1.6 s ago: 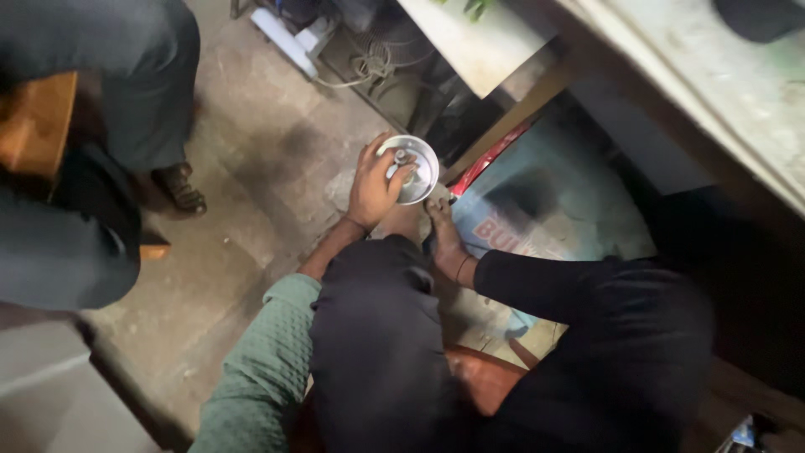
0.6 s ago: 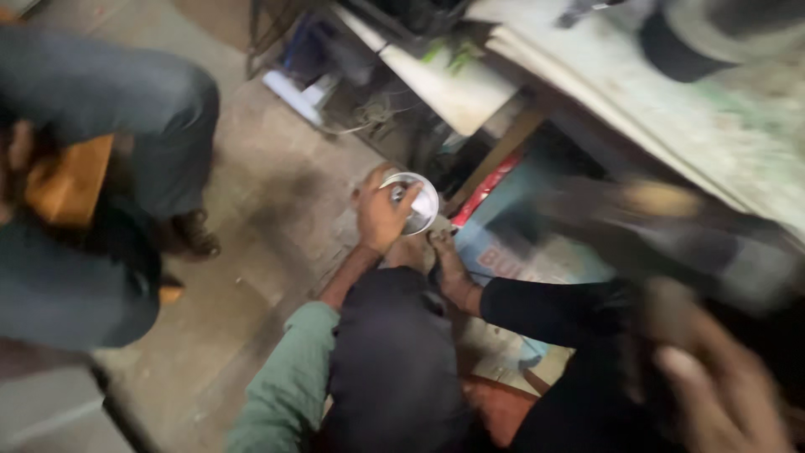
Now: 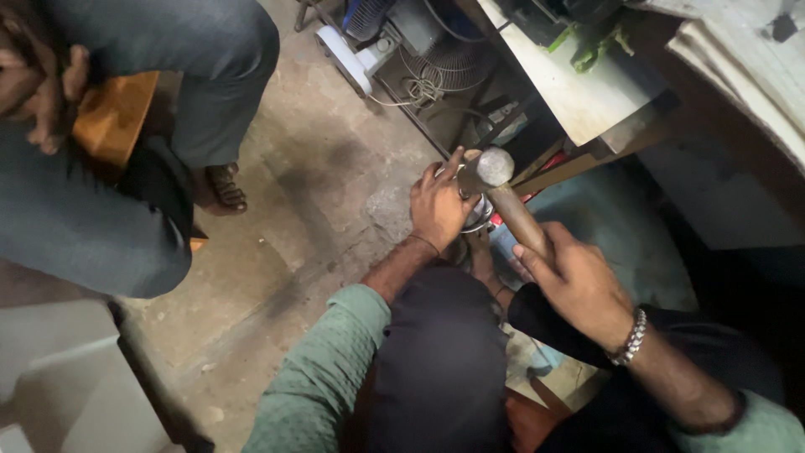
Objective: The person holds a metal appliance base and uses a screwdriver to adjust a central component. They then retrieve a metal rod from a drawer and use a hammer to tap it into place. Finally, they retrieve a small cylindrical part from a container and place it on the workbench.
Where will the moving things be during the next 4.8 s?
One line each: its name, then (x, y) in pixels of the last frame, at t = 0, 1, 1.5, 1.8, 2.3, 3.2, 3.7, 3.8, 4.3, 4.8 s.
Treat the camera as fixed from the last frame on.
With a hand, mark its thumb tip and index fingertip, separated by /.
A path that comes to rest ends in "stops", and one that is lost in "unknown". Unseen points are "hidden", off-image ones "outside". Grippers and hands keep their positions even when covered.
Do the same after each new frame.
small steel mixer jar with black base: (472, 209) (470, 195) (469, 194) (470, 194) (469, 193) (468, 200) (461, 192) (463, 190) (450, 164) outside
hammer with wooden handle: (509, 208) (654, 238) (586, 228) (528, 212) (522, 216) (528, 217) (645, 263) (763, 326) outside outside
dark metal punch rod: hidden (471, 191) (471, 189) (468, 190) (467, 190) (465, 191) (454, 182) (460, 176) (437, 159) hidden
left hand: (479, 200)/(471, 164) (479, 199)/(466, 192) (480, 197)/(469, 188) (474, 195)/(467, 183) (469, 194)/(467, 183) (471, 194)/(464, 189) (475, 188)/(456, 180) (473, 181)/(454, 172) (447, 145)/(443, 141) outside
right hand: (520, 253)/(534, 241) (612, 302)/(630, 273) (576, 285)/(591, 256) (538, 266)/(548, 262) (531, 272)/(536, 263) (531, 259)/(545, 225) (643, 328)/(653, 292) (720, 360)/(754, 307) (491, 294)/(509, 236) outside

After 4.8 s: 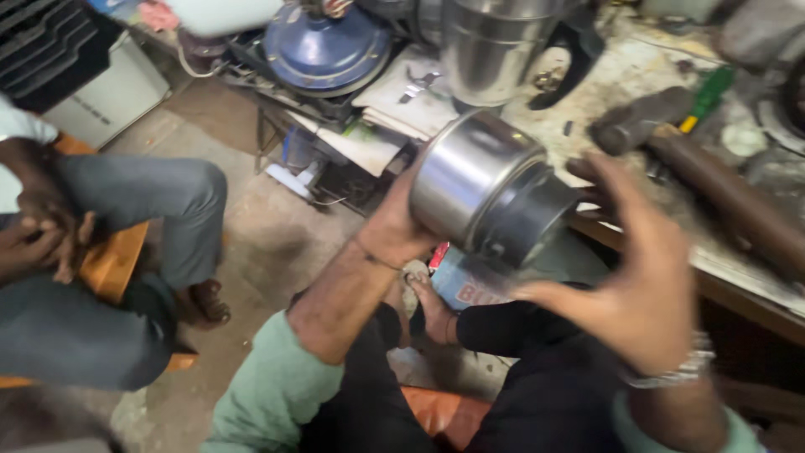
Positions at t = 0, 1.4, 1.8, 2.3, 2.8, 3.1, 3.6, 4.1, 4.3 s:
small steel mixer jar with black base: (493, 191) (669, 120) (654, 116) stops
dark metal punch rod: hidden (519, 108) (505, 133) stops
flanged metal pipe: hidden hidden (377, 259) (373, 260) (345, 262) (325, 265) (344, 270) (380, 262) (379, 261)
small cylindrical metal bushing: hidden hidden hidden hidden hidden (390, 279) (390, 252) (398, 214) (430, 223)
left hand: (434, 144)/(474, 136) (535, 160)/(503, 143) (354, 252)/(353, 229) (374, 263)/(369, 245) (324, 260)/(321, 247) (303, 271)/(299, 259) (341, 284)/(335, 268) (392, 272)/(388, 250) (393, 266)/(386, 242)
right hand: (527, 294)/(600, 170) (618, 146)/(746, 79) (600, 208)/(630, 182) (437, 307)/(428, 288) (384, 289)/(384, 265) (391, 282)/(387, 268) (382, 251)/(388, 238) (396, 228)/(437, 203) (437, 238)/(485, 190)

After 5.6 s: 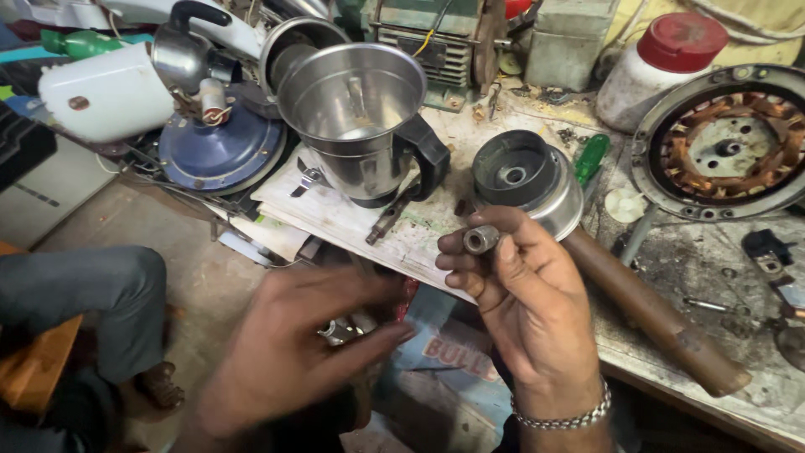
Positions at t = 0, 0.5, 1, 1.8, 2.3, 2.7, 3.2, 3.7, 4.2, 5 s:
small cylindrical metal bushing: (481, 239) (581, 275) outside outside outside outside hidden hidden hidden hidden
left hand: (402, 335)/(403, 290) (567, 295)/(590, 260) outside outside outside outside outside outside outside outside
right hand: (505, 239)/(475, 220) (589, 293)/(604, 253) outside outside outside outside outside outside outside outside

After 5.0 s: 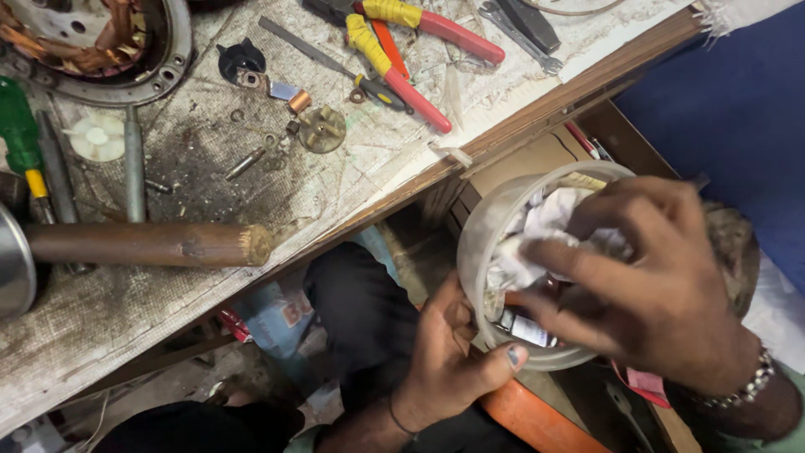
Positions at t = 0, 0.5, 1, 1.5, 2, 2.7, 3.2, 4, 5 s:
round clear plastic container of small parts: (553, 264) (552, 260) (545, 257) (546, 256) (539, 243) (537, 242) (543, 242) (530, 248) (513, 236)
left hand: (518, 352)/(507, 265) (504, 343)/(501, 259) (515, 340)/(506, 260) (515, 339)/(501, 260) (503, 326)/(491, 244) (478, 312)/(485, 243) (479, 309)/(482, 241) (458, 293)/(471, 245) (470, 315)/(459, 258)
right hand: (519, 310)/(528, 250) (543, 255)/(554, 216) (527, 260)/(513, 217) (505, 268)/(515, 212) (525, 291)/(512, 235) (517, 292)/(506, 257) (507, 320)/(489, 263) (534, 280)/(473, 241) (520, 316)/(503, 261)

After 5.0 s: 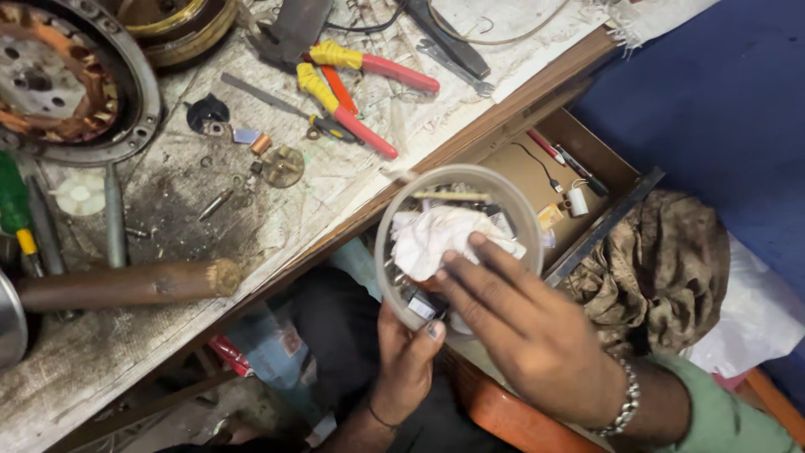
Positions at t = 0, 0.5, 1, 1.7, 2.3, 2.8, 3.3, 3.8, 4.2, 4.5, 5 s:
small cylindrical metal bushing: hidden hidden hidden (421, 279) (323, 277) (171, 271) (188, 254) (179, 263) (111, 284) outside outside
round clear plastic container of small parts: (459, 249) (450, 269) (488, 263) (497, 192) (472, 190) (472, 190) (472, 190) (472, 190) (472, 190) (472, 190) hidden
left hand: (437, 327)/(426, 273) (428, 343)/(410, 285) (461, 310)/(458, 271) (430, 287)/(428, 242) (344, 288)/(276, 255) (189, 274)/(88, 245) (193, 275)/(82, 245) (180, 288)/(71, 258) (133, 300)/outside outside outside
right hand: (474, 323)/(448, 273) (472, 335)/(446, 300) (531, 266)/(525, 220) (527, 197)/(526, 172) (463, 222)/(465, 203) (259, 139)/(270, 129) (538, 178)/(533, 173) (495, 218)/(500, 210) (253, 308)/(238, 264) outside (6, 338)/outside

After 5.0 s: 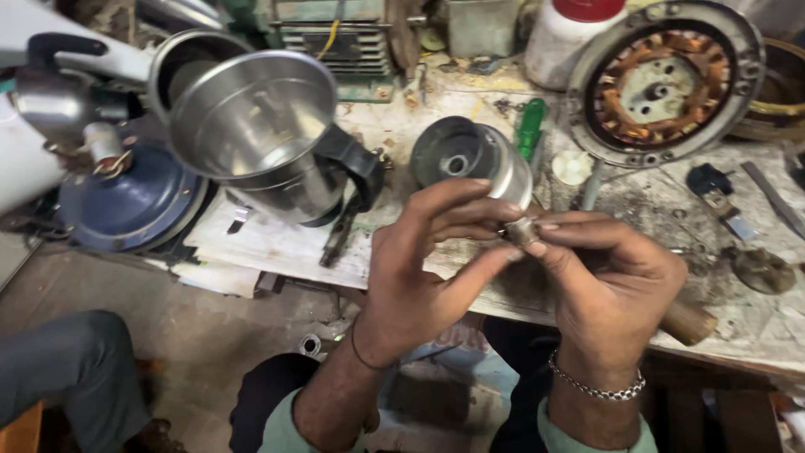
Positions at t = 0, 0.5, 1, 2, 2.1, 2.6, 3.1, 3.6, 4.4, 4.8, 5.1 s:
small cylindrical metal bushing: (522, 233) (420, 193) (324, 180) (292, 163) (284, 164) (281, 166) (321, 171) (347, 162) (337, 155) (73, 143) (187, 214)
left hand: (513, 259)/(478, 186) (421, 223)/(355, 176) (331, 196)/(273, 159) (309, 194)/(250, 168) (299, 194)/(243, 168) (295, 192)/(243, 170) (331, 193)/(266, 163) (342, 191)/(319, 165) (326, 185)/(326, 164) (109, 190)/(63, 155) (195, 226)/(189, 193)
right hand: (537, 240)/(551, 236) (447, 258)/(449, 212) outside (331, 226)/(309, 183) (334, 236)/(308, 192) (213, 320)/(179, 266) (330, 196)/(335, 169) (349, 183)/(359, 138) (563, 233)/(590, 194) (582, 239)/(614, 201) (570, 246)/(593, 210)

